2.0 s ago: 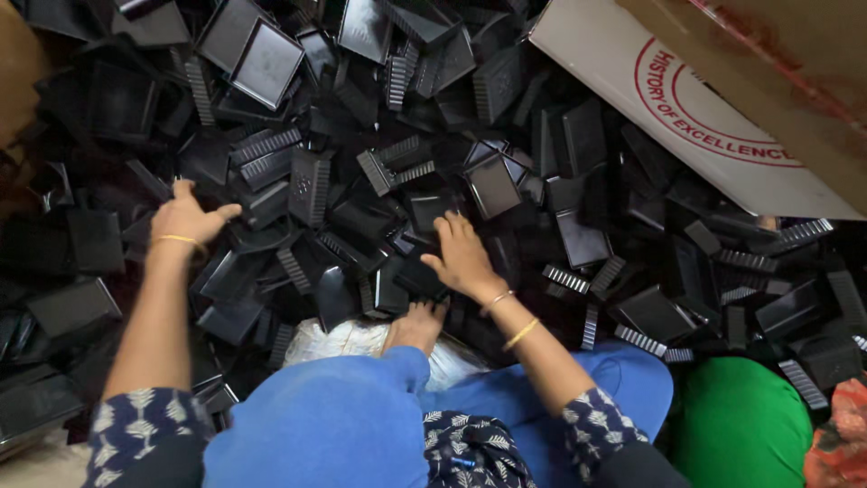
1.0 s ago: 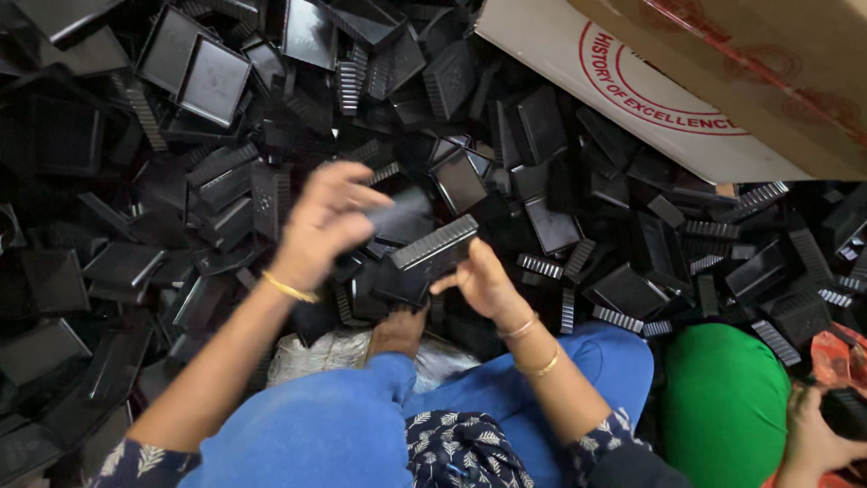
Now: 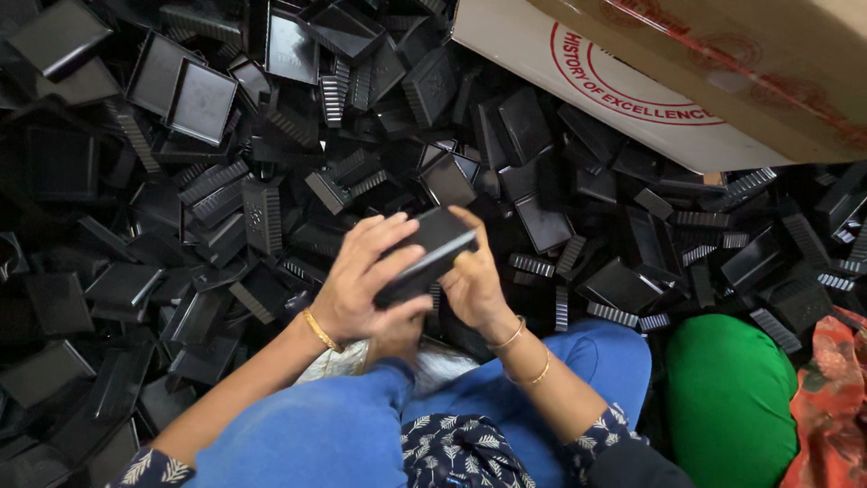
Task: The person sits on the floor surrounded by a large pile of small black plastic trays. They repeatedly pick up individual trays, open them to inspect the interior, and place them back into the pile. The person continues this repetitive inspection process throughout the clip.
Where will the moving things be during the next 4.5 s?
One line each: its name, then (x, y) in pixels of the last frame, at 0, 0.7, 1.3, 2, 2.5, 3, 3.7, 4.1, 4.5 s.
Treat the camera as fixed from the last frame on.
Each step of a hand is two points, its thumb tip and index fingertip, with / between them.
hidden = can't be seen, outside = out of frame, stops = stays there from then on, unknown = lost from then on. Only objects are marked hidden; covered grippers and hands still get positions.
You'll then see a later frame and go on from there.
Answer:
black ribbed plastic tray: hidden (393, 239) (394, 243) (416, 235) (439, 251) (436, 252) (491, 225) (498, 206) hidden
black plastic lid: hidden hidden hidden (101, 199) (417, 249) (414, 247) (486, 219) (494, 194) hidden
left hand: (408, 293)/(413, 250) (133, 145)/(118, 137) (199, 218)/(190, 208) (109, 225)/(107, 197) (399, 301)/(403, 255) (413, 290)/(416, 242) (372, 238)/(361, 195) (356, 230)/(355, 207) (145, 158)/(141, 159)
right hand: (457, 261)/(453, 207) outside (408, 274)/(415, 250) (411, 298)/(384, 243) (441, 262)/(454, 219) (422, 283)/(450, 223) (494, 231)/(504, 203) (506, 233)/(511, 207) (661, 57)/(728, 2)

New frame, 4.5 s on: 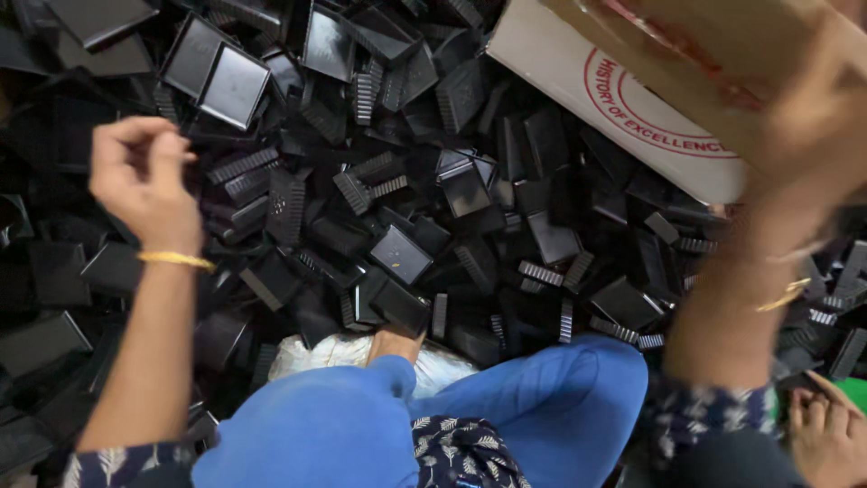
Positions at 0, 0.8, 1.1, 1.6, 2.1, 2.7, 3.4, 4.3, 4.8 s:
black ribbed plastic tray: (477, 260) (455, 261) (452, 258) (453, 259) (457, 258) (490, 238) (489, 242) (473, 245) (465, 250)
black ribbed plastic tray: hidden hidden hidden hidden hidden hidden (232, 150) (364, 216) (411, 234)
left hand: (174, 135)/(171, 135) (261, 188)/(211, 179) (262, 185)/(208, 169) (285, 153)/(245, 127) (279, 139)/(230, 90) (264, 147)/(262, 114) (262, 189)/(283, 148) (358, 239)/(361, 198) (420, 263)/(425, 216)
right hand: (683, 91)/(748, 49) (448, 276)/(451, 243) (444, 277)/(448, 240) (443, 281)/(446, 240) (447, 277)/(450, 237) (497, 241)/(500, 205) (506, 241)/(501, 207) (483, 255)/(481, 213) (442, 275)/(455, 221)

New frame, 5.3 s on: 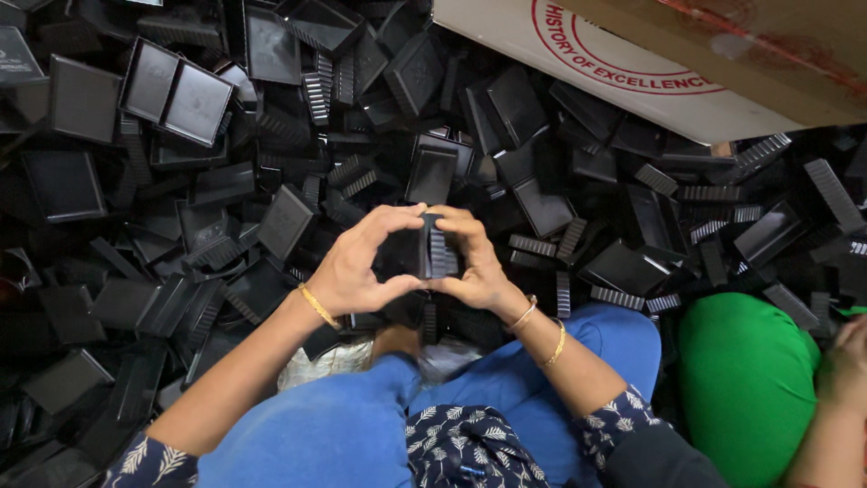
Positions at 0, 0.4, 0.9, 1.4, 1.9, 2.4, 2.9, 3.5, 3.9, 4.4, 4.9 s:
black ribbed plastic tray: (442, 248) (447, 236) (432, 214) (493, 218) (488, 225) (486, 225) (456, 242) (433, 235) (435, 242) (423, 249) hidden
black ribbed plastic tray: (425, 247) (437, 229) (423, 202) hidden hidden hidden hidden hidden hidden hidden hidden
black plastic lid: hidden hidden hidden hidden hidden (206, 306) (301, 181) (410, 237) (401, 249) (417, 234) hidden
left hand: (419, 283)/(418, 219) (429, 276)/(418, 217) (385, 222)/(407, 175) (126, 58)/(125, 62) (168, 240)/(142, 249) (239, 250)/(214, 271) (307, 211)/(277, 192) (416, 270)/(402, 231) (416, 284)/(405, 248) (382, 263)/(396, 227) (231, 175)/(219, 162)
right hand: (426, 284)/(441, 222) (463, 228)/(469, 188) (464, 221)/(464, 188) (531, 176)/(479, 184) (522, 177)/(474, 192) (519, 176)/(471, 192) (490, 192)/(447, 200) (433, 264)/(436, 200) (430, 282)/(446, 207) (446, 252)/(446, 200) (729, 13)/outside

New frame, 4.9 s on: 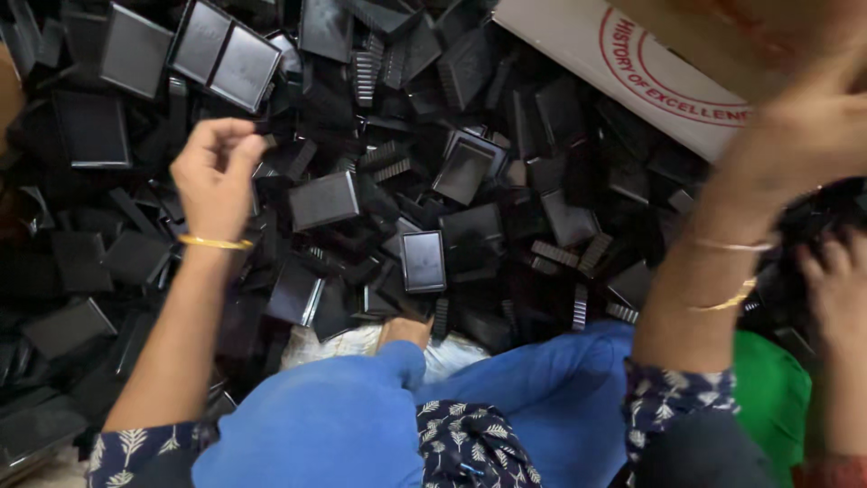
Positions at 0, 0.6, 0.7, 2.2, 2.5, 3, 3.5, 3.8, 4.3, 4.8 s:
black plastic lid: hidden (269, 183) (281, 177) (437, 223) hidden hidden hidden hidden hidden hidden
black ribbed plastic tray: (471, 228) (437, 233) (435, 235) (442, 235) hidden hidden hidden hidden hidden hidden
black ribbed plastic tray: hidden hidden hidden hidden hidden hidden (481, 223) (539, 218) (533, 210) (603, 190)
left hand: (269, 144)/(257, 130) (263, 205)/(248, 188) (280, 196)/(270, 178) (414, 252)/(418, 211) (379, 201)/(363, 154) (397, 257)/(399, 243) (426, 328)/(434, 308) (429, 336)/(441, 320) (450, 335)/(484, 295) (447, 190)/(435, 140)
right hand: (800, 52)/(785, 33) (434, 269)/(444, 203) (438, 259)/(459, 196) (458, 239)/(461, 204) (751, 55)/(855, 40) (468, 208)/(485, 185) (475, 244)/(496, 212) (536, 216)/(561, 172) (537, 220)/(549, 165) (622, 202)/(629, 158)

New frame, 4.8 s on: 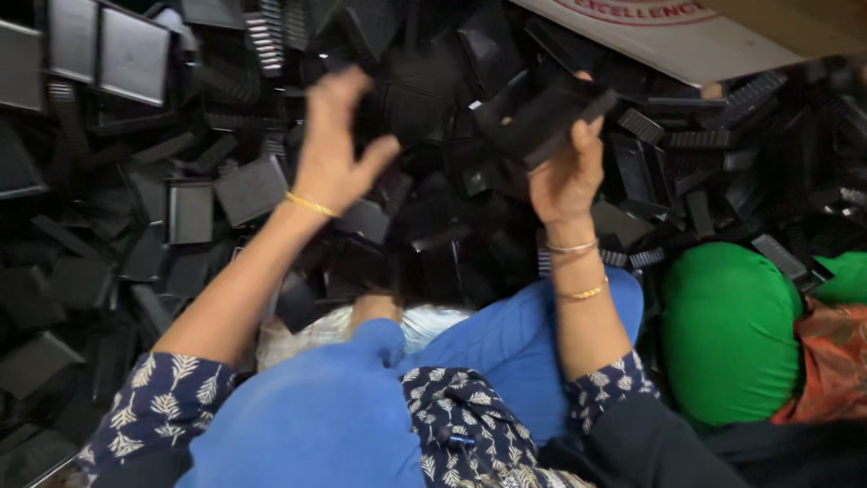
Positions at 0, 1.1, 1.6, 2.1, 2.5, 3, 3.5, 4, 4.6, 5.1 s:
black ribbed plastic tray: (555, 122) (493, 145) (483, 150) (474, 148) (449, 143) (452, 141) (444, 170) (430, 183) (418, 199) hidden
black plastic lid: hidden hidden hidden hidden hidden (271, 145) (417, 173) (413, 171) (414, 182) hidden
left hand: (389, 153)/(362, 100) (94, 245)/outside outside outside outside/(7, 277) (251, 107)/(248, 105) (429, 197)/(416, 129) (424, 217)/(437, 164) (373, 211)/(376, 164) (264, 156)/(259, 146)
right hand: (575, 132)/(579, 80) (509, 146)/(511, 104) (498, 151)/(496, 109) (488, 147)/(484, 118) (461, 140)/(455, 113) (471, 141)/(460, 107) (426, 196)/(444, 132) (427, 218)/(448, 147) (449, 189)/(449, 169) (411, 218)/(393, 166)

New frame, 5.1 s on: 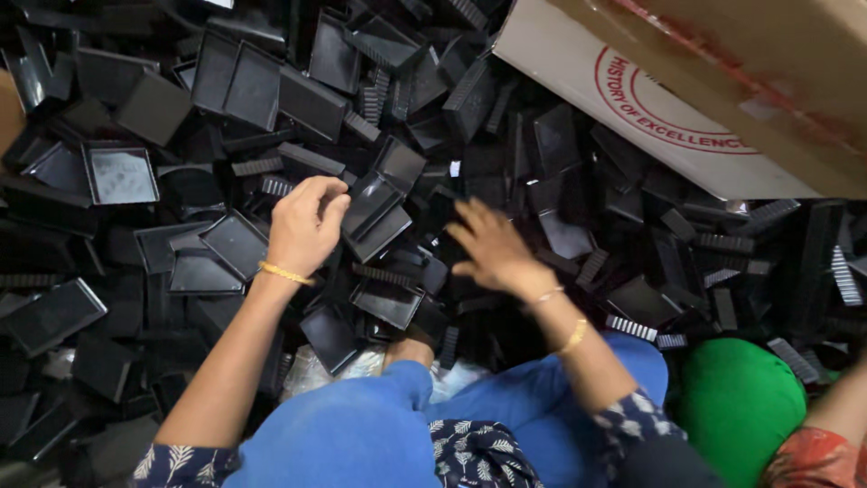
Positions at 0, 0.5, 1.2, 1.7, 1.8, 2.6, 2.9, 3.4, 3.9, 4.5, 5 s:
black plastic lid with logo: (366, 203) (380, 213) (466, 239) (469, 240) (534, 167) hidden hidden hidden hidden hidden hidden
black ribbed plastic tray: hidden (483, 240) (477, 249) (469, 254) (552, 182) hidden hidden hidden hidden hidden hidden
black plastic lid: hidden hidden hidden hidden hidden hidden (286, 196) (272, 196) (281, 176) (419, 265) (441, 257)
black ribbed plastic tray: hidden hidden hidden hidden hidden hidden (481, 220) (491, 225) (465, 235) (451, 261) (466, 256)
left hand: (344, 199)/(341, 189) (385, 240)/(375, 190) (463, 280)/(451, 233) (444, 266)/(444, 224) (407, 231)/(401, 190) (297, 173)/(294, 169) (295, 194)/(292, 179) (289, 213)/(295, 200) (272, 179)/(266, 162) (425, 276)/(431, 239) (439, 296)/(446, 252)
right hand: (455, 273)/(447, 224) (470, 268)/(484, 248) (488, 273)/(515, 206) (495, 253)/(494, 232) (590, 197)/(599, 196) (481, 218)/(480, 187) (459, 235)/(481, 194) (474, 246)/(481, 226) (476, 261)/(499, 212) (447, 293)/(453, 233) (459, 291)/(478, 226)

